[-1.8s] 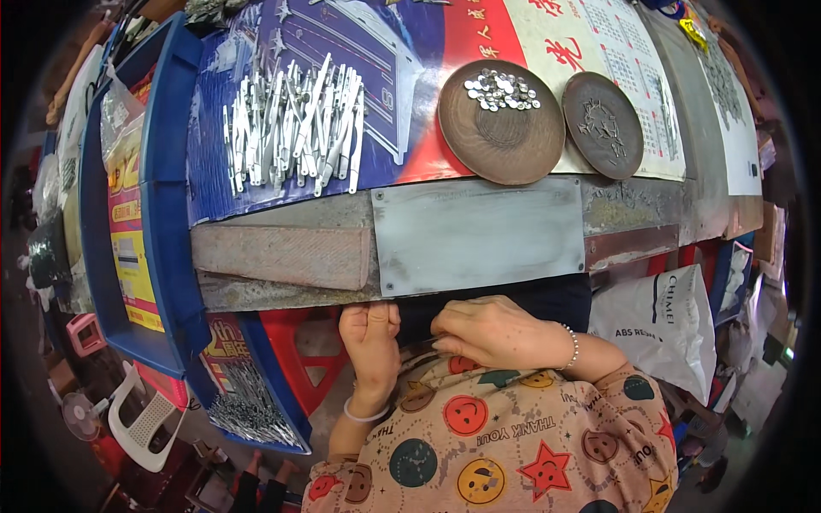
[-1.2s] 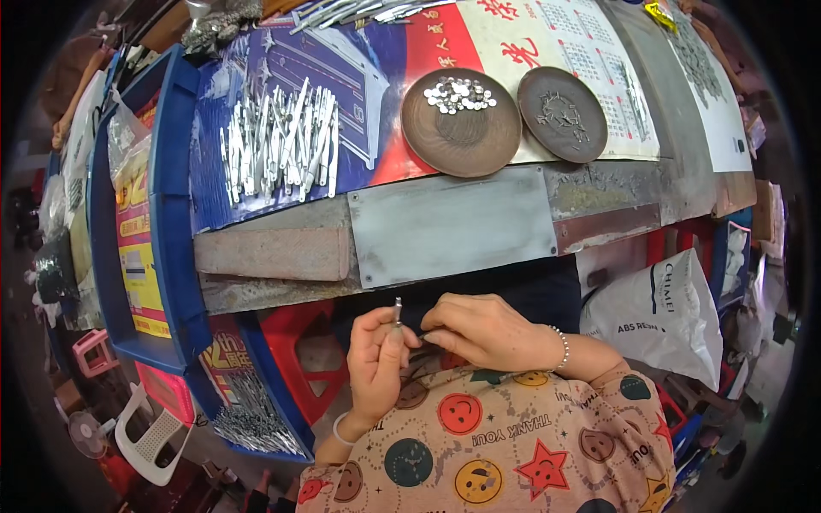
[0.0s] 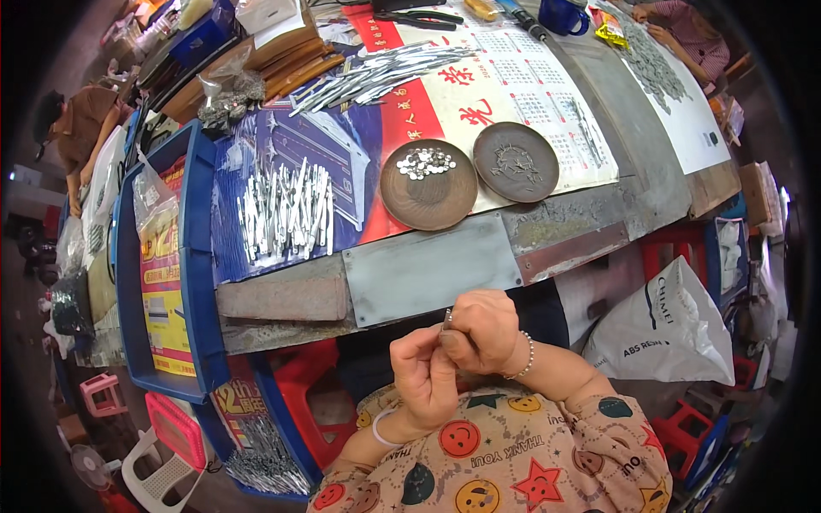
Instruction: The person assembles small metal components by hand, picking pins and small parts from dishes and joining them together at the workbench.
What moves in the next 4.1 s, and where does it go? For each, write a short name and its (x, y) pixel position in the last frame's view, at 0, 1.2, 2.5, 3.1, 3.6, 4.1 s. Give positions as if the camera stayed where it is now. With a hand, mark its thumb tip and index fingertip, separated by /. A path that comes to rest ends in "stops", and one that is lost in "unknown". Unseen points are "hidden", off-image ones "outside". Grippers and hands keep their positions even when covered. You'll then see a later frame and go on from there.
slim metal handle assembly: (448, 318) (454, 325) (246, 209) hidden hidden hidden
left hand: (447, 349)/(431, 329) (440, 340)/(452, 326) (246, 216)/(240, 206) (363, 118)/(366, 107) (380, 119)/(380, 106) (409, 122)/(412, 112)
right hand: (430, 334)/(449, 325) (461, 290)/(462, 316) (489, 271)/(499, 265) (484, 281)/(495, 274) stops

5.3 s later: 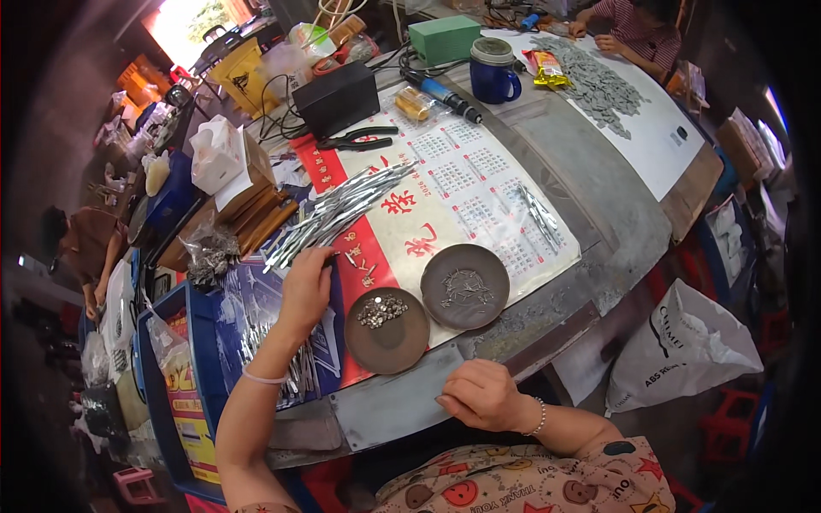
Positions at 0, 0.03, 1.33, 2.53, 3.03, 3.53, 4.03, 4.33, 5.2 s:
slim metal handle: hidden hidden (537, 200) (386, 440) (396, 442) (390, 442) (431, 442) (436, 449) (437, 448)
short metal tip piece: hidden hidden hidden (350, 278) (356, 266) (364, 260) (424, 428) (430, 442) (420, 443)
left hand: (325, 265)/(328, 248) (328, 265)/(332, 248) (382, 450)/(386, 430) (391, 446)/(395, 424) (399, 454)/(401, 432) (392, 451)/(399, 434) (429, 450)/(437, 437) (436, 457)/(441, 445) (430, 453)/(441, 447)
right hand: (441, 400)/(453, 396) (441, 400)/(453, 395) (529, 249)/(533, 244) (453, 377)/(451, 368) (382, 270)/(377, 264) (388, 261)/(385, 252) (443, 414)/(437, 407) (442, 427)/(441, 425) (437, 430)/(436, 427)

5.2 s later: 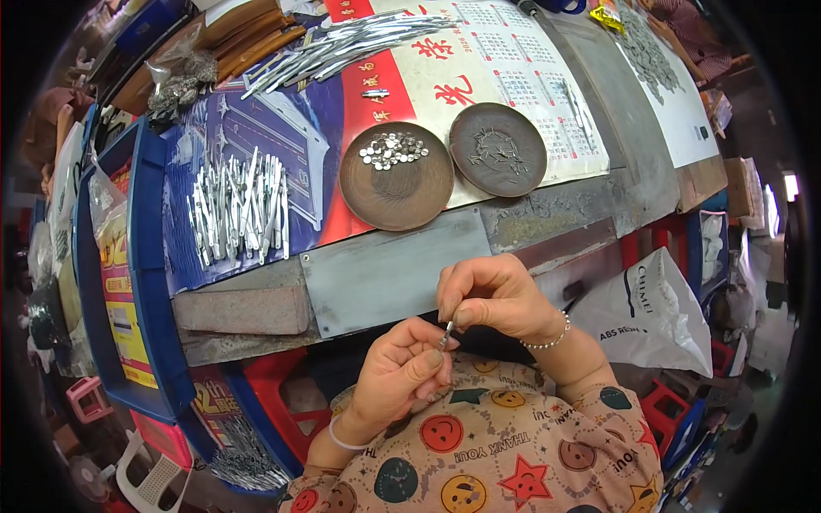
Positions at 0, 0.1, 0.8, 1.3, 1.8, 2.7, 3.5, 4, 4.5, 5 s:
slim metal handle: (443, 344) (444, 346) (450, 350) (453, 358) (434, 325) (431, 330) (421, 333) (438, 351) (406, 327) (187, 218)
short metal tip piece: (449, 330) (449, 332) (465, 335) (448, 324) (431, 313) (429, 324) (439, 334) (445, 341) hidden hidden
left hand: (435, 350)/(445, 343) (435, 353)/(445, 344) (450, 356)/(449, 345) (452, 361)/(453, 353) (429, 340)/(426, 312) (430, 350)/(419, 333) (425, 344)/(415, 332) (426, 352)/(445, 347) (386, 330)/(402, 323) (181, 224)/(178, 221)
right hand: (454, 316)/(448, 312) (456, 320)/(452, 316) (480, 329)/(479, 331) (448, 344)/(463, 343) (427, 329)/(443, 313) (417, 337)/(438, 330) (424, 313)/(432, 298) (445, 322)/(448, 332) (445, 318)/(445, 315) (464, 294)/(462, 275)

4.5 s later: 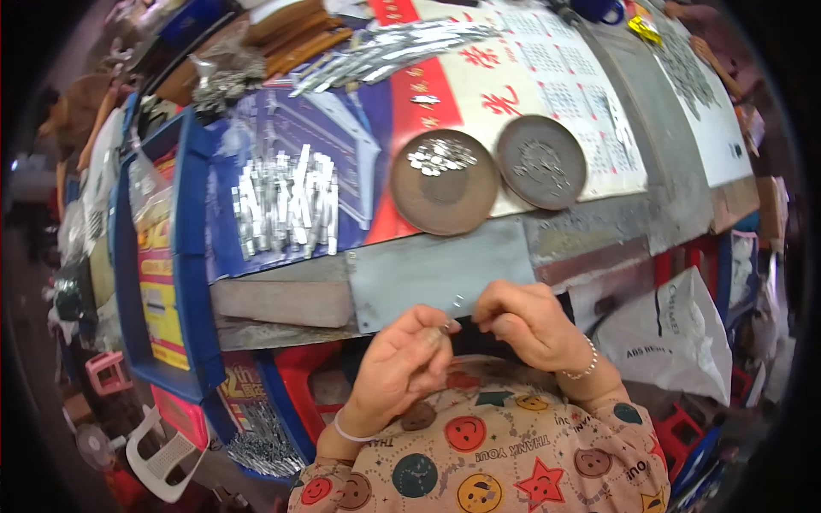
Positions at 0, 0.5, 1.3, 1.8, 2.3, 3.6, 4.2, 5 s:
slim metal handle: (448, 327) (235, 206) hidden hidden hidden hidden hidden hidden
slim metal handle: hidden hidden (621, 124) (482, 303) (397, 351) (445, 321) (444, 319) (460, 345)
short metal tip piece: (425, 100) (425, 100) (425, 100) (425, 100) (425, 100) hidden (467, 323) (473, 333)
left hand: (428, 329)/(444, 323) (229, 211)/(225, 208) (432, 346)/(435, 335) (473, 315)/(476, 287) (413, 353)/(423, 318) (460, 319)/(450, 308) (456, 325)/(460, 320) (447, 342)/(465, 346)
right hand: (486, 321)/(485, 319) (504, 300)/(505, 282) (632, 156)/(635, 138) (499, 333)/(488, 313) (437, 107)/(433, 94) (482, 328)/(454, 288) (476, 335)/(481, 316) (476, 337)/(477, 326)

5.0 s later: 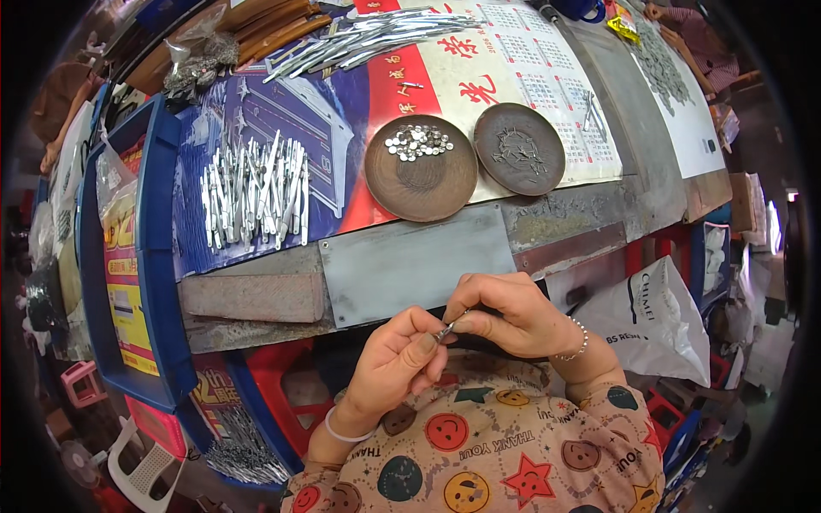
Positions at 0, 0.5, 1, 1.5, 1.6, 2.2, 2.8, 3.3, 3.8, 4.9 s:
slim metal handle: (440, 335) (441, 334) (446, 331) (450, 325) (436, 323) (443, 347) (446, 348) (461, 347) (464, 357) hidden
short metal tip piece: (454, 322) (453, 323) (456, 325) (484, 306) (523, 276) (453, 338) (467, 336) (477, 335) hidden hidden
left hand: (427, 332)/(446, 337) (429, 330)/(449, 338) (439, 331)/(447, 333) (444, 326)/(446, 324) (433, 325)/(438, 326) (431, 344)/(446, 349) (439, 348)/(445, 351) (462, 351)/(460, 346) (464, 361)/(461, 357) (359, 337)/(366, 348)
right hand: (457, 326)/(457, 315) (462, 322)/(462, 312) (465, 328)/(468, 316) (494, 307)/(500, 294) (513, 284)/(522, 273) (460, 343)/(463, 328) (461, 351)/(458, 335) (475, 340)/(489, 334) (460, 339)/(482, 343) (417, 360)/(425, 351)

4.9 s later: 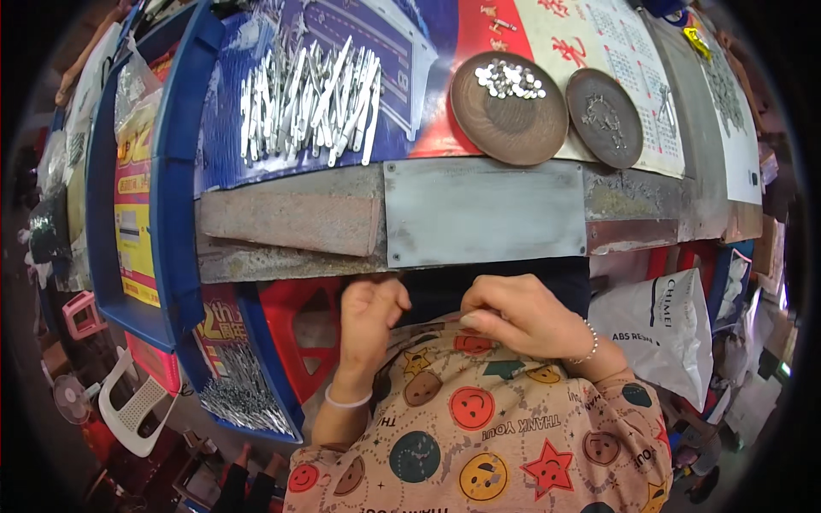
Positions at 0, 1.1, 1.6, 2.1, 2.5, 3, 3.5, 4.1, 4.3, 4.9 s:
slim metal handle: hidden (488, 287) (482, 281) (499, 306) (502, 314) (306, 188) (236, 99) hidden hidden hidden
short metal tip piece: hidden (491, 279) (485, 273) (505, 291) (509, 303) hidden hidden hidden hidden hidden
slim metal handle: hidden hidden hidden hidden hidden hidden hidden (660, 102) (652, 94) (644, 159)
left hand: (395, 285)/(401, 298) (481, 322)/(476, 289) (477, 314)/(468, 293) (475, 316)/(485, 297) (487, 313)/(514, 315) (309, 189)/(312, 177) (233, 103)/(228, 99) (716, 433)/(737, 403) unknown
right hand: (467, 321)/(476, 311) (469, 304)/(494, 292) (465, 297)/(488, 289) (515, 266)/(508, 287) (512, 281)/(507, 297) (540, 282)/(539, 282) (571, 269)/(579, 264) (662, 109)/(666, 97) (656, 100)/(657, 83) (655, 170)/(649, 141)

